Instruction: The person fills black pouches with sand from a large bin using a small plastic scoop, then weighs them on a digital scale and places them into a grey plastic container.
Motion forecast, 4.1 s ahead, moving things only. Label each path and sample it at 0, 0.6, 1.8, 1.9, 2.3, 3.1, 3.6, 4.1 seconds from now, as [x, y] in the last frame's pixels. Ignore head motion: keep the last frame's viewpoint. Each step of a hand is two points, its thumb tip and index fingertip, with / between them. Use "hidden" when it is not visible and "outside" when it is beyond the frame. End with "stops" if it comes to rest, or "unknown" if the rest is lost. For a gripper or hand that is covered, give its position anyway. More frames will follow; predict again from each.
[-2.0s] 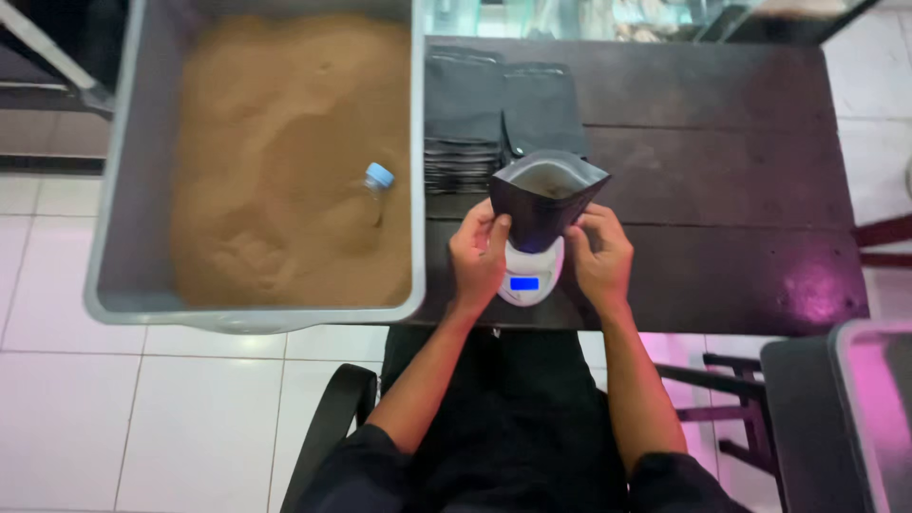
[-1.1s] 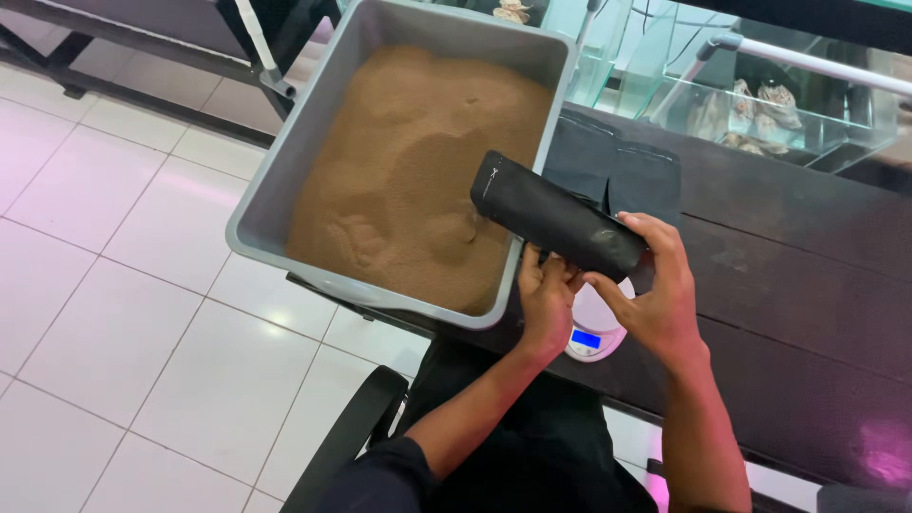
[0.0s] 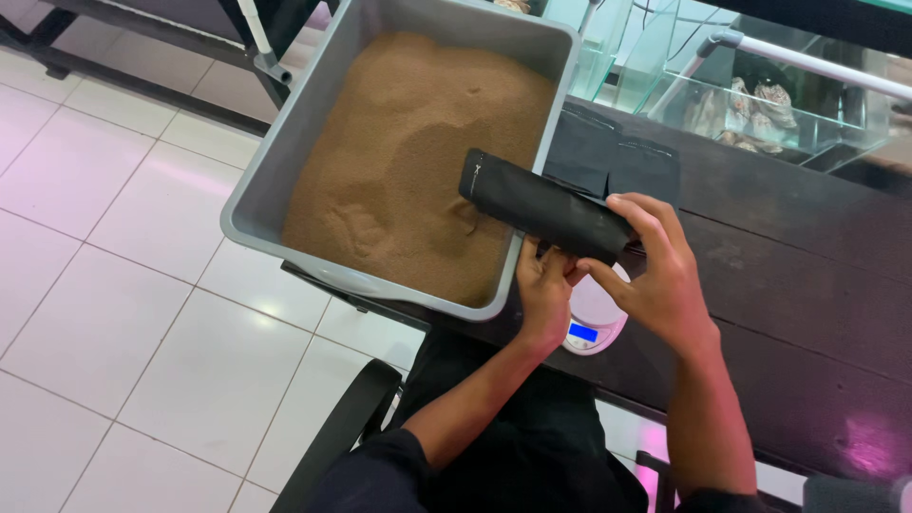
black stand-up pouch: [544, 207] [575, 228] [611, 273] [611, 273] [611, 273] [628, 275] [703, 335] [705, 348]
left hand: [567, 243]/[554, 217] [548, 261]/[551, 243] [536, 255]/[542, 243] [538, 255]/[543, 244] [539, 257]/[545, 247] [605, 272]/[603, 269] [678, 317]/[675, 309] [682, 328]/[678, 317]
right hand: [582, 258]/[613, 197] [582, 287]/[624, 242] [663, 297]/[662, 284] [662, 297]/[661, 285] [656, 295]/[656, 285] [641, 294]/[650, 292] [722, 355]/[726, 359] [738, 370]/[742, 376]

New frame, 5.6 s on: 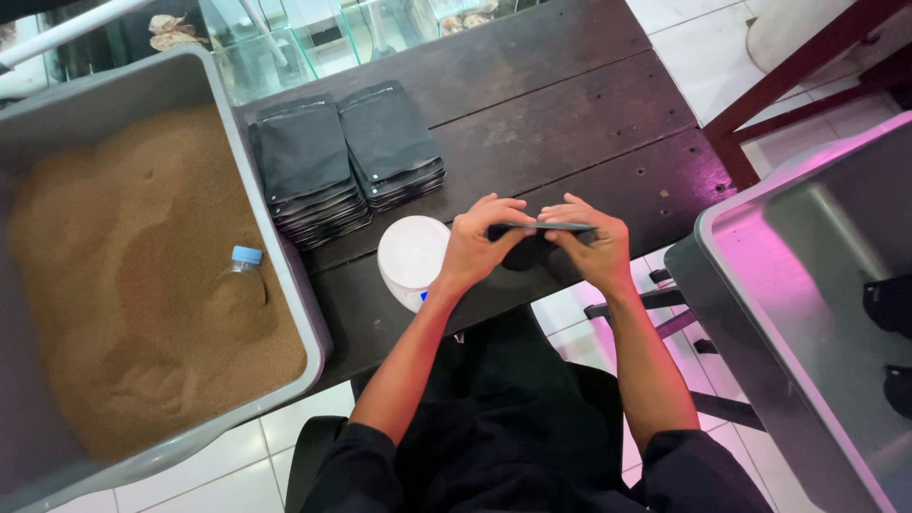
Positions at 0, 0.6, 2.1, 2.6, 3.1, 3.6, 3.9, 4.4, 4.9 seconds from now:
left hand: [533, 229]/[531, 222] [539, 229]/[535, 227] [535, 241]/[529, 230] [537, 237]/[532, 228] [538, 236]/[535, 232] [521, 236]/[528, 226] [520, 231]/[527, 219] [514, 235]/[523, 225] [528, 255]/[520, 222]
right hand: [542, 228]/[547, 223] [541, 229]/[547, 224] [543, 242]/[554, 232] [540, 237]/[549, 235] [541, 238]/[551, 233] [564, 241]/[570, 235] [573, 238]/[577, 233] [559, 239]/[557, 228] [513, 272]/[528, 235]

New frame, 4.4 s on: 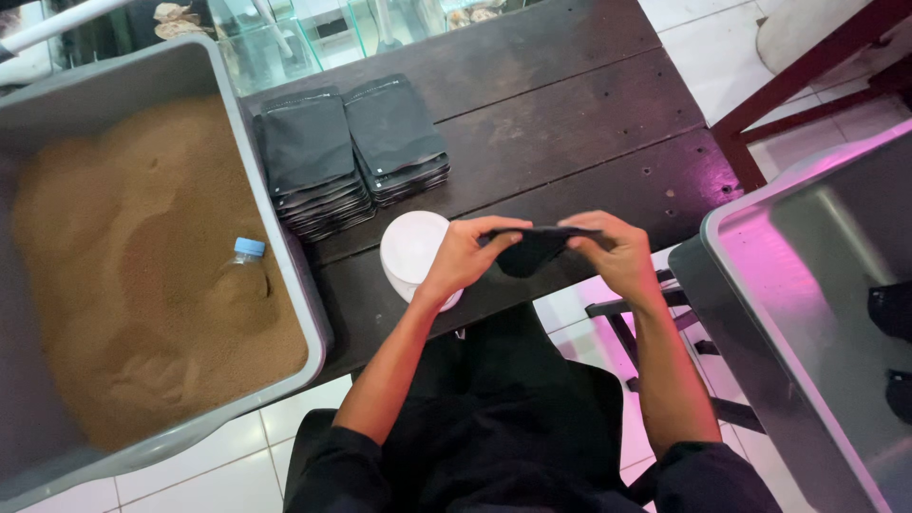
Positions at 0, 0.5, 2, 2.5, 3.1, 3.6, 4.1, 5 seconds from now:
black stand-up pouch: [533, 248] [536, 240] [816, 268] [883, 342] [835, 345] [854, 345] [884, 338] outside
left hand: [520, 235]/[529, 224] [534, 254]/[525, 221] [857, 292]/[881, 237] outside [849, 336]/[830, 323] [896, 330]/outside outside outside
right hand: [565, 239]/[563, 228] [518, 271]/[533, 235] [790, 298]/[858, 275] [895, 379]/outside [892, 416]/outside [775, 381]/[808, 342] [801, 348]/[844, 324] [871, 368]/[910, 340]

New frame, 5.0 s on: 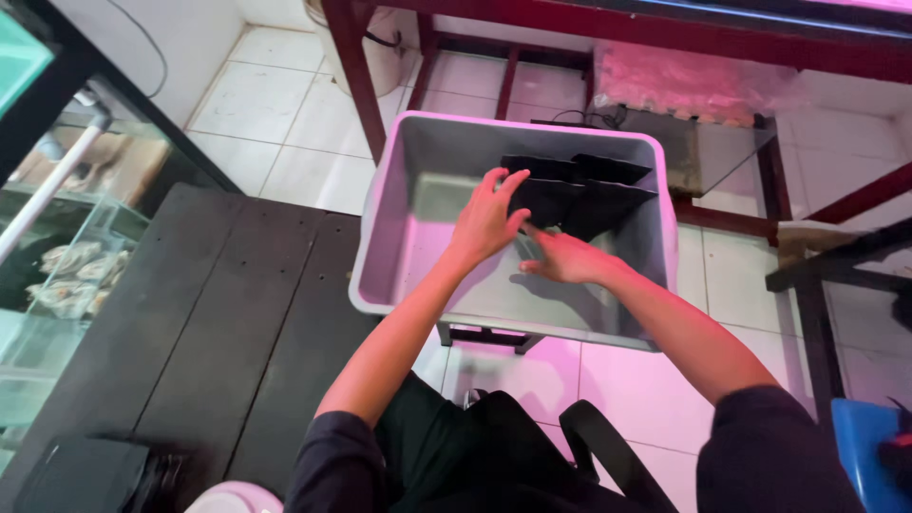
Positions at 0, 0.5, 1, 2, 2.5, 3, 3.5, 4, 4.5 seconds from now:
black stand-up pouch: [93, 476] [93, 476] [93, 476] [89, 507] outside [100, 511] outside outside outside
left hand: [526, 213]/[527, 171] [417, 263]/[390, 218] [224, 428]/[175, 410] outside outside outside outside outside outside
right hand: [520, 269]/[522, 228] [403, 304]/[393, 259] [243, 460]/[195, 422] [118, 503]/[126, 496] outside [162, 477]/[172, 477] outside outside outside

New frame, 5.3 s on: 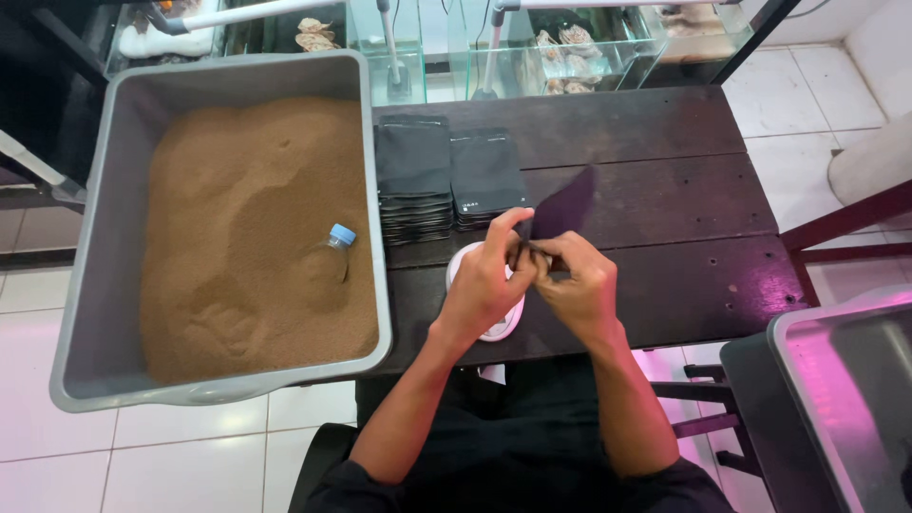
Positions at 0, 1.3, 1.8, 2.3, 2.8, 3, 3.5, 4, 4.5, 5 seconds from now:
black stand-up pouch: [560, 211] [544, 184] [550, 237] [549, 250] [551, 256] [546, 263] [539, 254] [536, 278] [534, 269] [577, 279]
left hand: [525, 254]/[530, 210] [577, 285]/[606, 260] [507, 221]/[482, 181] [486, 218]/[484, 221] [461, 232]/[475, 230] [474, 232]/[476, 241] [453, 233]/[456, 248] [471, 233]/[464, 232] [426, 218]/[422, 216] [594, 336]/[593, 233]
right hand: [537, 252]/[530, 246] [587, 298]/[556, 281] [616, 307]/[583, 248] [596, 287]/[571, 264] [579, 308]/[584, 281] [575, 312]/[578, 299] [577, 320]/[587, 280] [581, 288]/[587, 306] [581, 298]/[607, 259] [580, 313]/[601, 312]

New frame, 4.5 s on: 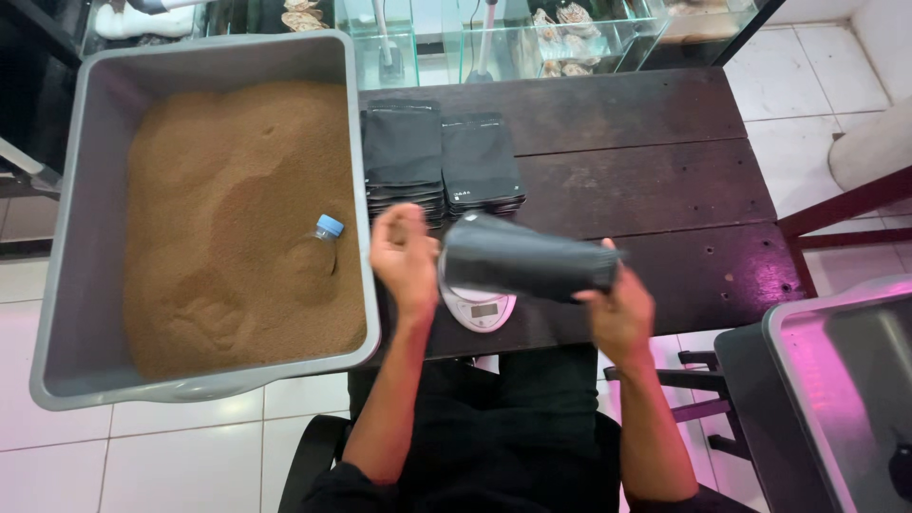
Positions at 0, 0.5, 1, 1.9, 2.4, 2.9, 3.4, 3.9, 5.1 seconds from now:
black stand-up pouch: [527, 261] [570, 273] [559, 267] [180, 244] [206, 255] [227, 258] [216, 251] [183, 249] [184, 251]
clear plastic scoop with blue cap: [322, 242] [322, 242] [322, 242] [310, 244] [316, 219] [261, 177] [253, 147] [298, 254] [299, 196]
left hand: [415, 210]/[411, 207] [587, 332]/[587, 226] [576, 318]/[560, 215] [245, 251]/[96, 205] [268, 266]/[171, 211] [281, 278]/[201, 210] [271, 269]/[175, 213] [237, 267]/[133, 214] [239, 266]/[129, 218]
right hand: [575, 291]/[602, 250] [573, 308]/[595, 307] [555, 346]/[593, 212] [333, 226]/[325, 215] [332, 221]/[318, 209] [308, 171]/[270, 146] [307, 137]/[266, 125] [319, 262]/[308, 256] [328, 182]/[297, 173]

